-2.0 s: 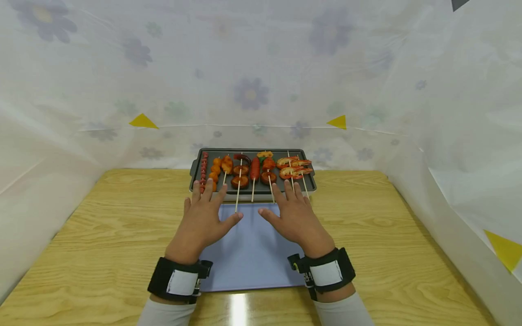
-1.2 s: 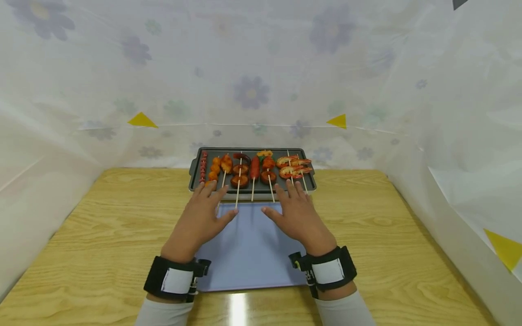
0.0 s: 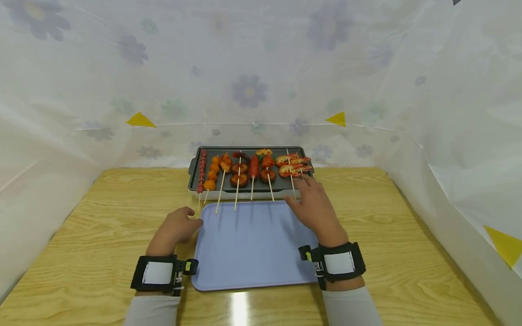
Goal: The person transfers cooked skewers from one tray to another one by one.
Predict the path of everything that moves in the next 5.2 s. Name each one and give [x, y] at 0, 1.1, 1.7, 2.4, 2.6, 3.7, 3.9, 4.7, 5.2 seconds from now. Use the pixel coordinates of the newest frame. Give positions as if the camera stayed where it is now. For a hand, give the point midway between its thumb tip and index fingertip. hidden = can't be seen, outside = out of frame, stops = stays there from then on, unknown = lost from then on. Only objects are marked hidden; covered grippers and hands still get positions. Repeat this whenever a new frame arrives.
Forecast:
shrimp skewer: [301, 168] [301, 168] [301, 169] [302, 168] [304, 166] [310, 166] [309, 168] [311, 190] [314, 207]
right hand: [292, 189] [308, 184] [309, 190] [312, 186] [314, 185] [321, 189] [320, 193] [325, 217] [331, 236]

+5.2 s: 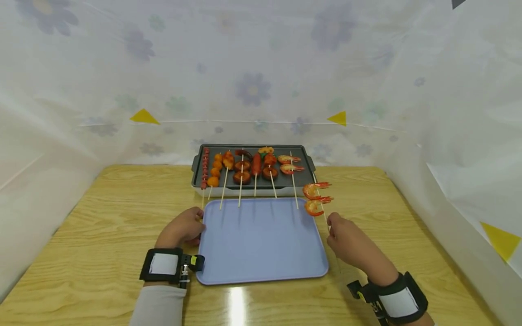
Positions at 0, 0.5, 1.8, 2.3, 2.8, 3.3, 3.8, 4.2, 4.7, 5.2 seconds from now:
shrimp skewer: [316, 205] [309, 220] [303, 222] stops
right hand: [332, 232] [324, 246] [316, 247] [315, 221] [315, 207] [298, 182] [295, 185] stops

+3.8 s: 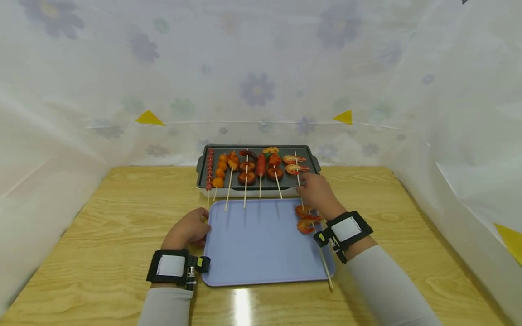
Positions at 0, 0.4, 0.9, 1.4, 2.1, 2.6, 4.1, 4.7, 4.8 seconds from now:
shrimp skewer: [296, 168] [296, 168] [296, 165] [296, 164] [301, 165] [302, 168] [305, 202] [304, 216] [304, 216]
right hand: [301, 185] [301, 187] [300, 186] [302, 187] [306, 191] [306, 198] [316, 232] [318, 246] [318, 246]

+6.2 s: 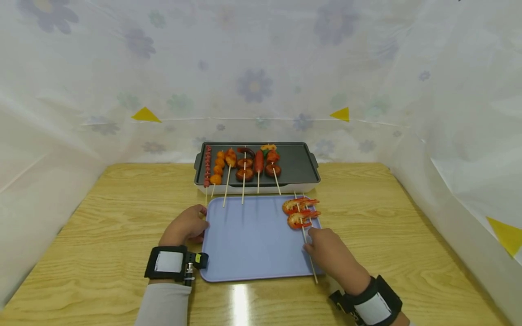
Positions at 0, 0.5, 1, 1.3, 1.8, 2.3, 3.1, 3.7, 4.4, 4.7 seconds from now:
right hand: [309, 247] [296, 235] [293, 230] [296, 221] [295, 188] [286, 180] [281, 185] stops

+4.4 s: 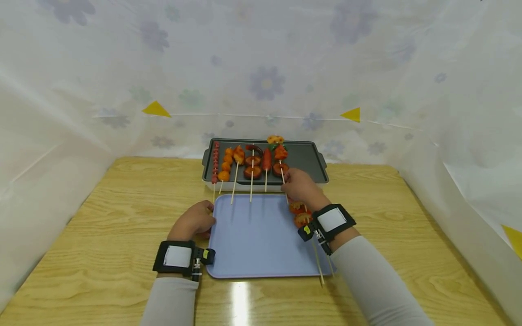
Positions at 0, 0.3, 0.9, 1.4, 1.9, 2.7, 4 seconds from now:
mixed vegetable and meat skewer: [281, 157] [280, 156] [283, 153] [285, 154] [288, 157] [292, 172] [291, 203]
right hand: [285, 185] [286, 185] [288, 185] [289, 188] [291, 192] [297, 209] [303, 244]

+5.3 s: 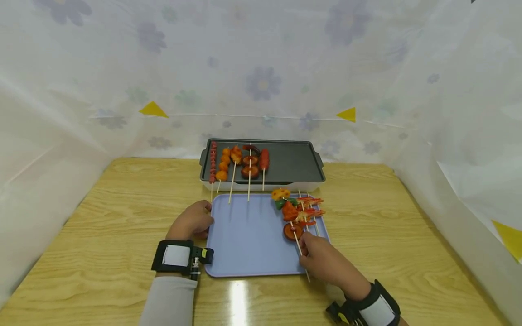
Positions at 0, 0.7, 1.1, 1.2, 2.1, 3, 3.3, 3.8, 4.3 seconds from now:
right hand: [304, 255] [300, 253] [297, 251] [297, 251] [292, 224] [299, 208] [306, 200] [298, 189] [284, 181]

